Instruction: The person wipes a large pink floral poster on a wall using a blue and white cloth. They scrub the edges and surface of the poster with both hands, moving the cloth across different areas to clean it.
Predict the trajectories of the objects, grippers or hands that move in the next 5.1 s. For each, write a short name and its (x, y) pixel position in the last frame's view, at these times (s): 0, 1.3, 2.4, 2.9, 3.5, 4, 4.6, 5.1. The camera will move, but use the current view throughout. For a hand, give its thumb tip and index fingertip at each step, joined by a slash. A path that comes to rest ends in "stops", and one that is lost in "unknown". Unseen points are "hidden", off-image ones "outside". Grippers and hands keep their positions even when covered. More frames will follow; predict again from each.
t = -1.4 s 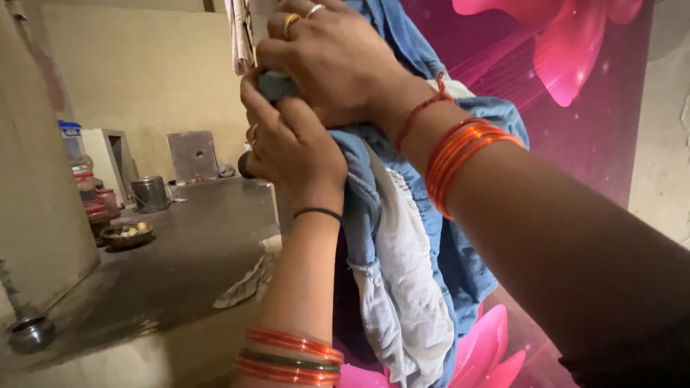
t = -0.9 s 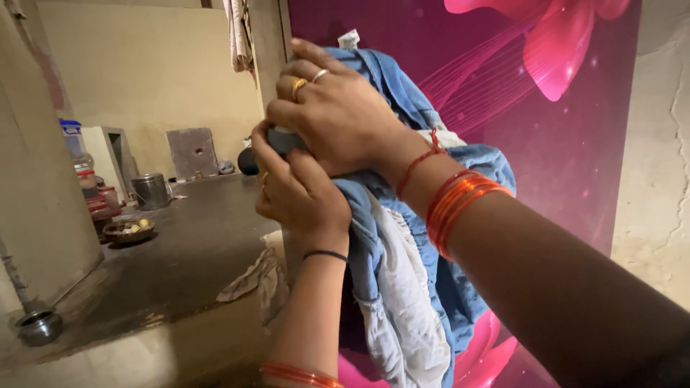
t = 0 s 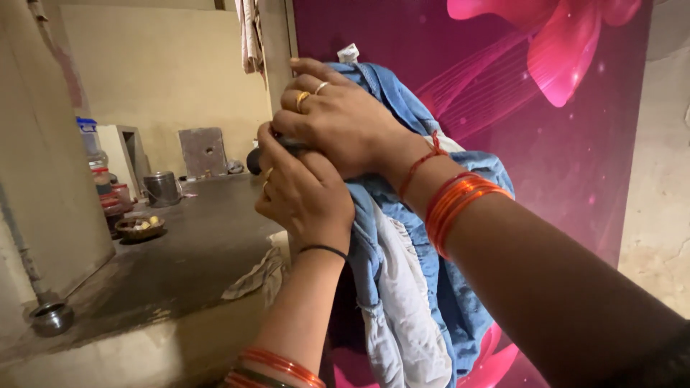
blue and white cloth: (404, 226) (396, 132) (403, 205) (404, 230) (408, 261) (411, 263) (401, 175) (378, 99)
left hand: (305, 150)/(265, 123) (281, 1)/outside (298, 123)/(271, 95) (304, 158)/(273, 131) (314, 198)/(284, 172) (319, 201)/(286, 179) (304, 98)/(277, 80) outside
right hand: (293, 152)/(280, 127) (279, 19)/outside (289, 113)/(282, 95) (297, 155)/(282, 133) (302, 199)/(291, 175) (308, 202)/(296, 182) (301, 104)/(277, 80) outside

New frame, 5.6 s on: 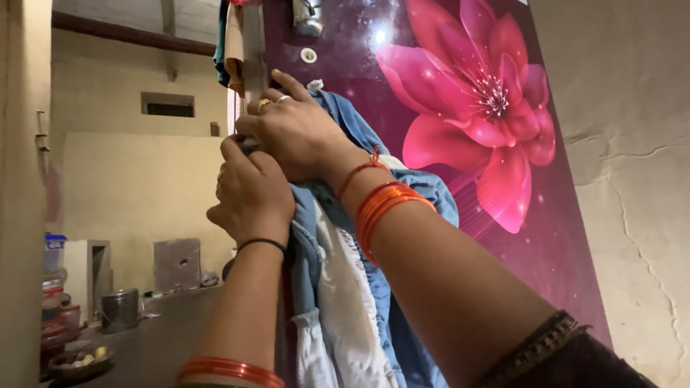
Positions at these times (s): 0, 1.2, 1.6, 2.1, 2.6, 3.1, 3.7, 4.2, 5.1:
blue and white cloth: (347, 237) (360, 315) (368, 354) outside outside outside outside outside (349, 288)
left hand: (252, 156)/(238, 143) (260, 243)/(245, 215) (260, 277)/(245, 248) (260, 314)/(244, 283) (263, 349)/(245, 314) (267, 379)/(250, 342) outside/(249, 362) (260, 344)/(243, 315) (253, 206)/(239, 193)
right hand: (257, 153)/(243, 137) (265, 235)/(258, 221) (263, 273)/(252, 257) (257, 310)/(249, 290) (261, 347)/(254, 324) (264, 376)/(258, 358) outside/(258, 384) (258, 354)/(252, 339) (254, 205)/(244, 192)

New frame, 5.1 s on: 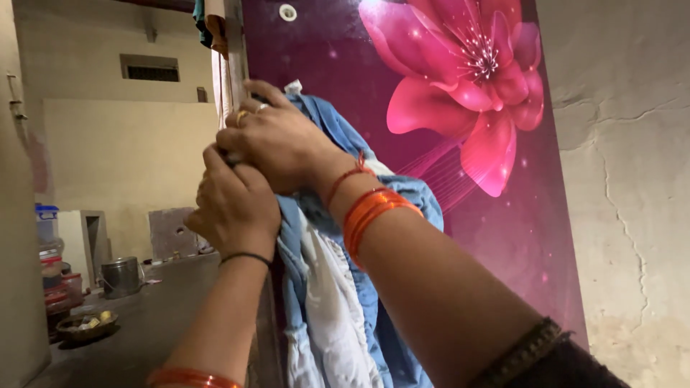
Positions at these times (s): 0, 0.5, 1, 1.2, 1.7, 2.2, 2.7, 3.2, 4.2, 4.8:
blue and white cloth: (334, 239) (327, 202) (333, 206) (340, 216) (339, 245) (347, 271) (351, 300) (356, 328) (361, 370) (361, 342)
left hand: (238, 164)/(224, 152) (225, 117)/(201, 98) (227, 123)/(223, 115) (231, 133)/(215, 118) (227, 169)/(218, 153) (235, 200)/(224, 185) (235, 233)/(223, 207) (240, 263)/(226, 233) (253, 307)/(235, 277) (256, 277)/(233, 253)
right hand: (240, 162)/(229, 150) (234, 114)/(220, 105) (224, 120)/(223, 106) (228, 130)/(229, 117) (226, 165)/(219, 149) (239, 192)/(220, 177) (237, 223)/(229, 210) (242, 256)/(232, 238) (245, 304)/(238, 285) (251, 278)/(244, 263)

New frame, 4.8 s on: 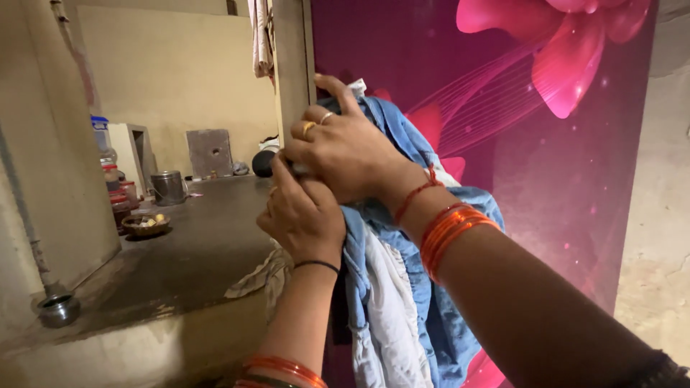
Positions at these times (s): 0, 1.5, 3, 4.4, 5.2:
blue and white cloth: (401, 239) (392, 169) (401, 257) (407, 334) (406, 275)
left hand: (306, 172)/(284, 150) (289, 90)/(270, 70) (299, 196)/(288, 171) (312, 280)/(293, 248) (307, 225)/(294, 205)
right hand: (302, 171)/(295, 158) (291, 86)/(282, 73) (297, 192)/(298, 178) (301, 273)/(303, 259) (301, 222)/(296, 211)

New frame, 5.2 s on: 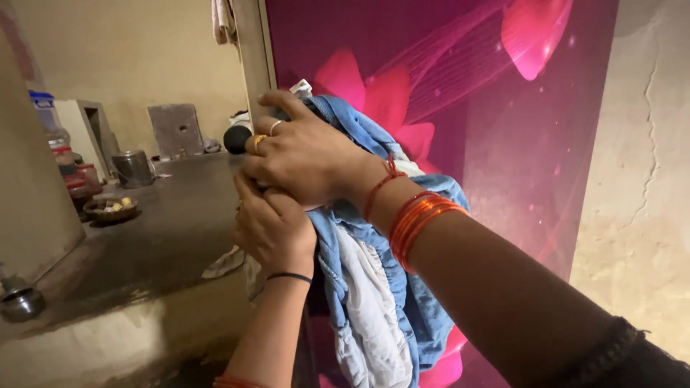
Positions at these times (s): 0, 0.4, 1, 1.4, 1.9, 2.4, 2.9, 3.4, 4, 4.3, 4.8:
blue and white cloth: (372, 232) (356, 176) (360, 192) (363, 223) (363, 259) (367, 290) (375, 316) (378, 337) (382, 365) (384, 374) outside
left hand: (270, 185)/(257, 166) (254, 119)/(243, 101) (254, 135)/(243, 107) (260, 170)/(251, 143) (259, 209)/(249, 182) (266, 240)/(254, 211) (275, 267)/(268, 240) (281, 291)/(263, 261) (288, 318)/(271, 287) (293, 326)/(275, 300) (298, 354)/(287, 322)
right hand: (262, 182)/(257, 170) (249, 116)/(249, 107) (251, 127)/(255, 112) (255, 165)/(254, 151) (256, 202)/(265, 192) (262, 233)/(268, 224) (271, 262)/(273, 251) (274, 286)/(275, 277) (280, 315)/(278, 302) (284, 327)/(284, 315) (292, 345)/(292, 336)

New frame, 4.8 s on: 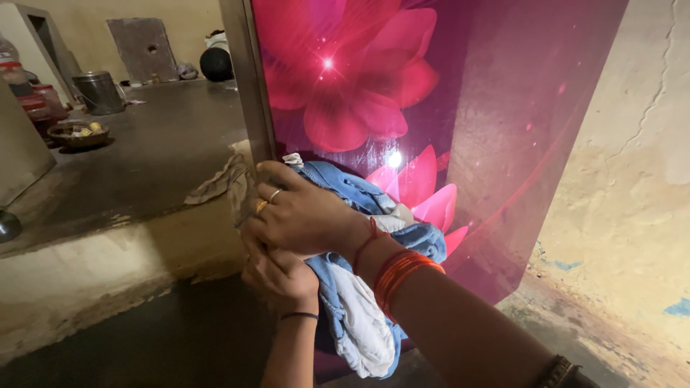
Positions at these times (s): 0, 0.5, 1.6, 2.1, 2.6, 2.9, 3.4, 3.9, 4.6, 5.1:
blue and white cloth: (359, 273) (362, 289) (367, 300) (359, 238) (335, 143) (332, 145) (339, 191) (350, 233) (355, 278) (362, 303)
left hand: (273, 241)/(263, 215) (278, 254)/(267, 238) (294, 265)/(277, 257) (279, 176)/(258, 172) (226, 42)/(207, 36) (216, 55)/(211, 40) (231, 121)/(229, 103) (254, 181)/(243, 160) (267, 231)/(263, 217) (273, 258)/(267, 247)
right hand: (267, 233)/(267, 226) (270, 249)/(266, 234) (286, 273)/(290, 262) (264, 197)/(263, 184) (208, 33)/(218, 26) (221, 52)/(231, 38) (236, 125)/(252, 117) (252, 183)/(267, 174) (263, 234)/(273, 224) (273, 265)/(286, 254)

